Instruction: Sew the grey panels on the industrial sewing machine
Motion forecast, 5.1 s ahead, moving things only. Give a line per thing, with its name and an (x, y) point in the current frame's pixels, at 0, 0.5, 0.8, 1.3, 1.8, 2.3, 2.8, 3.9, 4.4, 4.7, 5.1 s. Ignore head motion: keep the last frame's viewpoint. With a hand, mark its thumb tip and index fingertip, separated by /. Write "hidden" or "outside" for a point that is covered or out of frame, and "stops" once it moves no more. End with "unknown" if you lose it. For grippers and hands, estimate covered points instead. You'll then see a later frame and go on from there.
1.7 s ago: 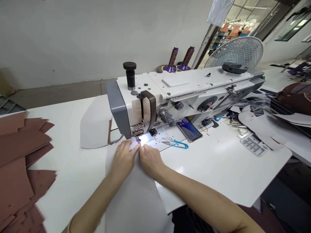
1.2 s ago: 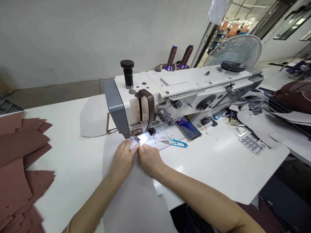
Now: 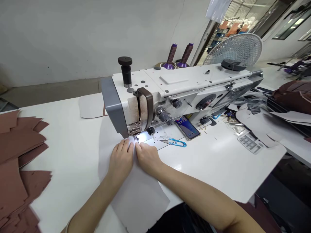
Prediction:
curved grey panel with brown reverse: (130, 170) (128, 161) (124, 154) (123, 151) (123, 151) (121, 145) (119, 143) (112, 138) (111, 135) stops
left hand: (129, 151)/(133, 145) (129, 149)/(133, 143) (126, 147)/(131, 140) (130, 151)/(140, 144) (132, 150)/(139, 144) (131, 148)/(137, 142) (131, 148)/(137, 142) (132, 148)/(137, 142) (134, 150)/(139, 148) (132, 151)/(137, 144) (127, 148)/(135, 139)

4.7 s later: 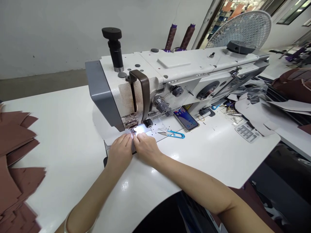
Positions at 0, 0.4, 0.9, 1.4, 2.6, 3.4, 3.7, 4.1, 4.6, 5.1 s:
curved grey panel with brown reverse: (106, 127) (105, 127) (102, 126) (100, 121) (106, 119) (95, 110) stops
curved grey panel with brown reverse: (11, 138) (11, 138) (11, 138) (11, 138) (11, 138) outside hidden (82, 161) (99, 162) (84, 154)
left hand: (129, 144)/(134, 137) (124, 141)/(131, 132) (122, 140)/(130, 132) (121, 141)/(130, 133) (123, 113)/(124, 113) outside unknown
right hand: (137, 142)/(135, 142) (138, 141)/(136, 142) (139, 141)/(136, 143) (138, 140)/(136, 142) (135, 143)/(135, 146) (134, 145)/(134, 148) (133, 145)/(132, 146) (125, 161)/(127, 168) (132, 156)/(136, 160) (140, 149)/(139, 150)

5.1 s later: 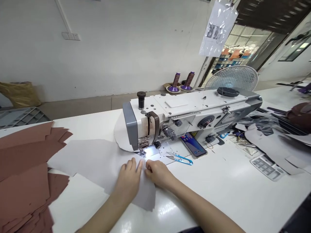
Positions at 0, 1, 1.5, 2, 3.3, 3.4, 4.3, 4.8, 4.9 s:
curved grey panel with brown reverse: (102, 167) (105, 166) (105, 164) (106, 163) (106, 162) (106, 162) (104, 162) stops
left hand: (133, 173)/(141, 161) (136, 169)/(141, 162) (136, 168)/(145, 160) (137, 167)/(144, 159) (137, 162)/(144, 155) (138, 162)/(144, 155) (139, 162)/(143, 157) (140, 164)/(142, 157) (140, 165)/(142, 158)
right hand: (149, 171)/(148, 171) (150, 167)/(150, 171) (151, 168)/(148, 170) (150, 169)/(146, 168) (149, 164)/(146, 164) (148, 164)/(146, 164) (147, 165)/(145, 164) stops

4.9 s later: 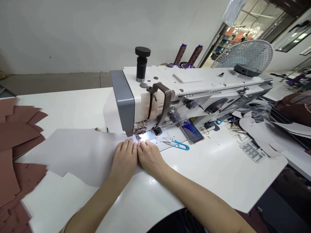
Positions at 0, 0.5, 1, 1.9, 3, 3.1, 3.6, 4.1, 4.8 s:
curved grey panel with brown reverse: (83, 154) (81, 147) (80, 134) (84, 127) (84, 122) (83, 122) (81, 127) (84, 135) (83, 135)
left hand: (134, 151)/(137, 144) (132, 150)/(135, 142) (128, 149)/(135, 141) (136, 154)/(141, 150) (128, 148)/(135, 140) (128, 148)/(135, 140) (132, 146)/(133, 142) (130, 144)/(137, 143) (126, 145)/(136, 140)
right hand: (141, 150)/(139, 151) (142, 148)/(139, 148) (142, 148)/(140, 147) (142, 149)/(141, 150) (141, 149)/(138, 144) (141, 149)/(138, 144) (140, 145)/(138, 140) (141, 141)/(139, 143) (141, 146)/(138, 142)

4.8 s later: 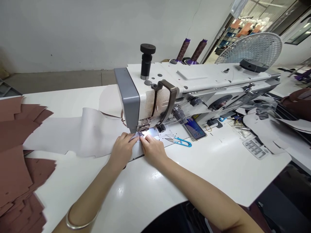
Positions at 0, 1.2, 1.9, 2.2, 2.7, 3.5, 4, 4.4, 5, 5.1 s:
curved grey panel with brown reverse: (88, 132) hidden (141, 200) (139, 197) (139, 190) (136, 187) (136, 182) (136, 179) (136, 172) (135, 171)
right hand: (144, 143)/(141, 139) (145, 144)/(142, 143) (147, 148)/(144, 148) (145, 147)/(143, 148) (146, 147)/(144, 148) (146, 146)/(144, 148) (146, 146)/(143, 148) (146, 147)/(143, 147) (144, 146)/(141, 145) (144, 146)/(141, 145)

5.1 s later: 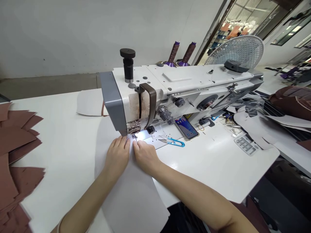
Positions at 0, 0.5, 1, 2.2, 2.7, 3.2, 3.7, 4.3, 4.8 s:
curved grey panel with brown reverse: (128, 175) (126, 166) (123, 155) (120, 149) (118, 144) (114, 137) (111, 134) (109, 131) (108, 129)

